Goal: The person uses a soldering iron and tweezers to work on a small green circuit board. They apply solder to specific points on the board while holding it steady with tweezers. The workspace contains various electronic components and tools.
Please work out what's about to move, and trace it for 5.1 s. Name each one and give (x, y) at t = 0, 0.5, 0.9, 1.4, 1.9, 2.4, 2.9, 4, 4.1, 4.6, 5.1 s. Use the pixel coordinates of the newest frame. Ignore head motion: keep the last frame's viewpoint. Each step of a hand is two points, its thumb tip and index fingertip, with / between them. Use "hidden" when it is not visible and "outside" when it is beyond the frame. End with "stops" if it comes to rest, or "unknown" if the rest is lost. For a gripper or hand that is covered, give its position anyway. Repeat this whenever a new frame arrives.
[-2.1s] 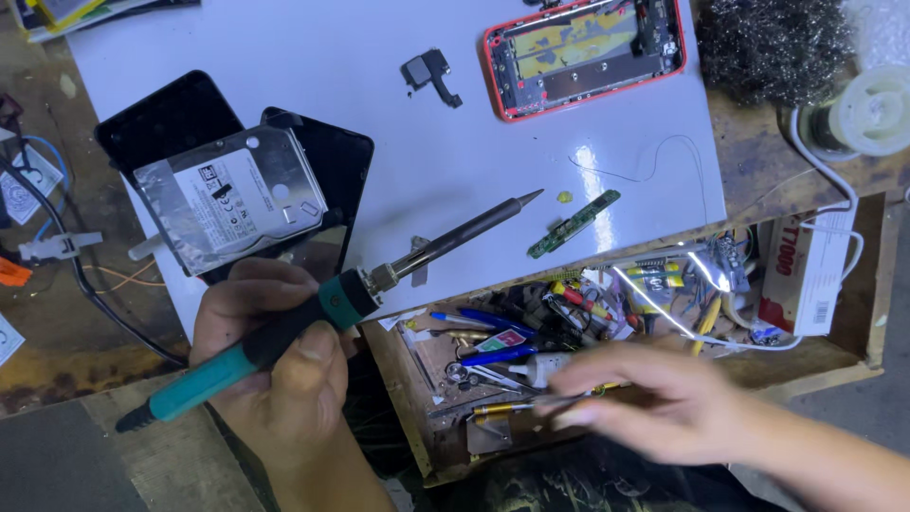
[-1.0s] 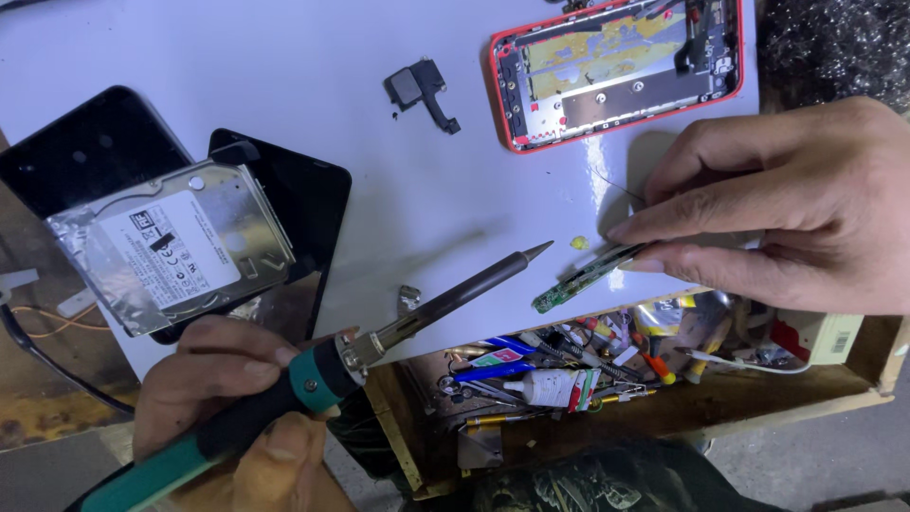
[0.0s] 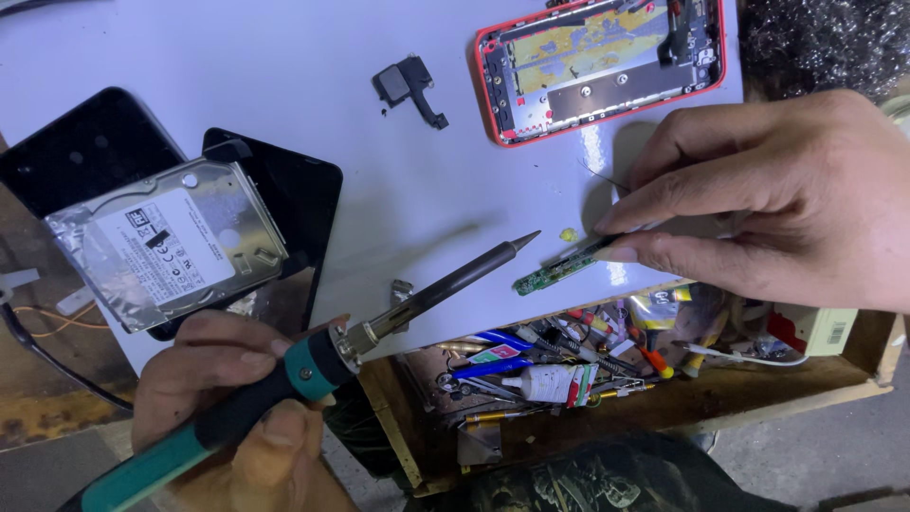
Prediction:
teal and black soldering iron: (318, 366) (317, 366) (316, 369) (322, 370) (336, 400) (329, 392) stops
left hand: (283, 402)/(256, 371) (286, 402)/(255, 369) (286, 403)/(254, 369) (291, 404)/(259, 370) (307, 409)/(271, 393) (304, 411)/(271, 386) (302, 408)/(271, 388) stops
right hand: (639, 252)/(608, 219) (633, 254)/(607, 220) (627, 250)/(606, 215) (614, 245)/(603, 219) (614, 252)/(611, 219) stops

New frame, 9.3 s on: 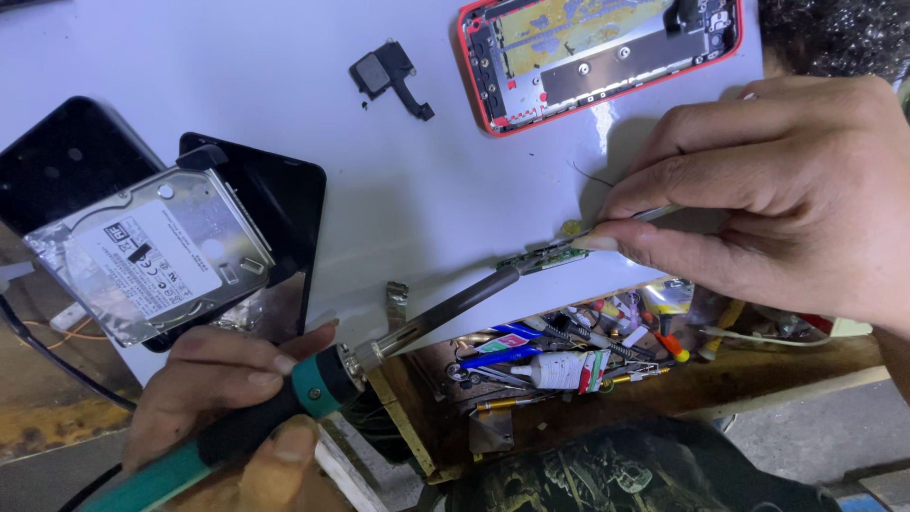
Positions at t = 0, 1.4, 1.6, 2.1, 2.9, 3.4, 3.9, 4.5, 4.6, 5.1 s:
teal and black soldering iron: (326, 383) (325, 382) (324, 382) (324, 380) (315, 363) (305, 353) (312, 352) (320, 346) stops
metal tweezers: (644, 216) (645, 214) (643, 214) (644, 212) (650, 210) (655, 208) stops
left hand: (290, 405)/(261, 385) (294, 403)/(262, 383) (292, 405)/(261, 385) (289, 403)/(259, 384) (266, 403)/(258, 363) (249, 376)/(241, 338) (257, 380)/(250, 339) (276, 371)/(265, 338) stops
right hand: (615, 240)/(608, 208) (614, 236)/(611, 203) (615, 237)/(612, 204) (614, 234)/(610, 199) (635, 238)/(624, 207) (636, 237)/(624, 206) (639, 236)/(628, 205) (639, 234)/(624, 208) stops

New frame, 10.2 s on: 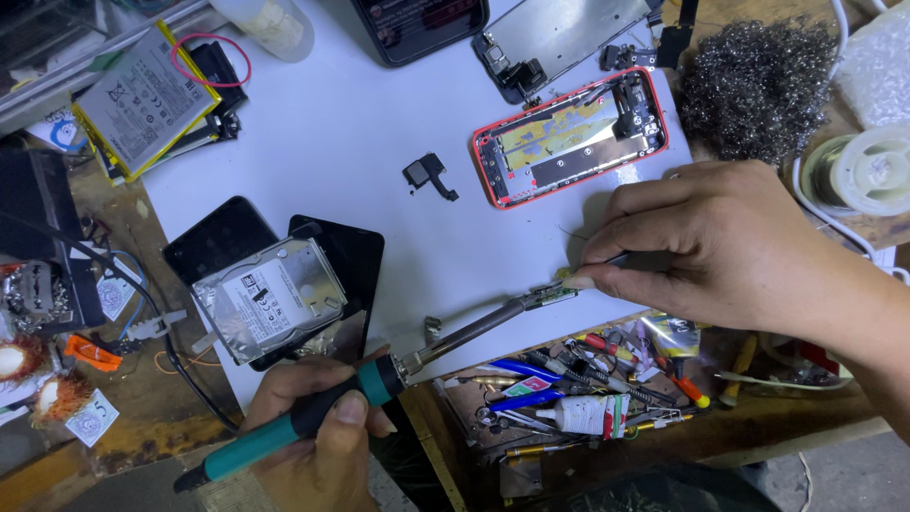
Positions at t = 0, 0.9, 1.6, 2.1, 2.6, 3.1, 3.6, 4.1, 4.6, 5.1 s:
left hand: (351, 386)/(341, 378) (350, 388)/(341, 379) (352, 387)/(342, 381) (351, 382)/(340, 379) (350, 386)/(341, 376) (345, 395)/(329, 375) (358, 410)/(337, 379) (343, 395)/(335, 377) stops

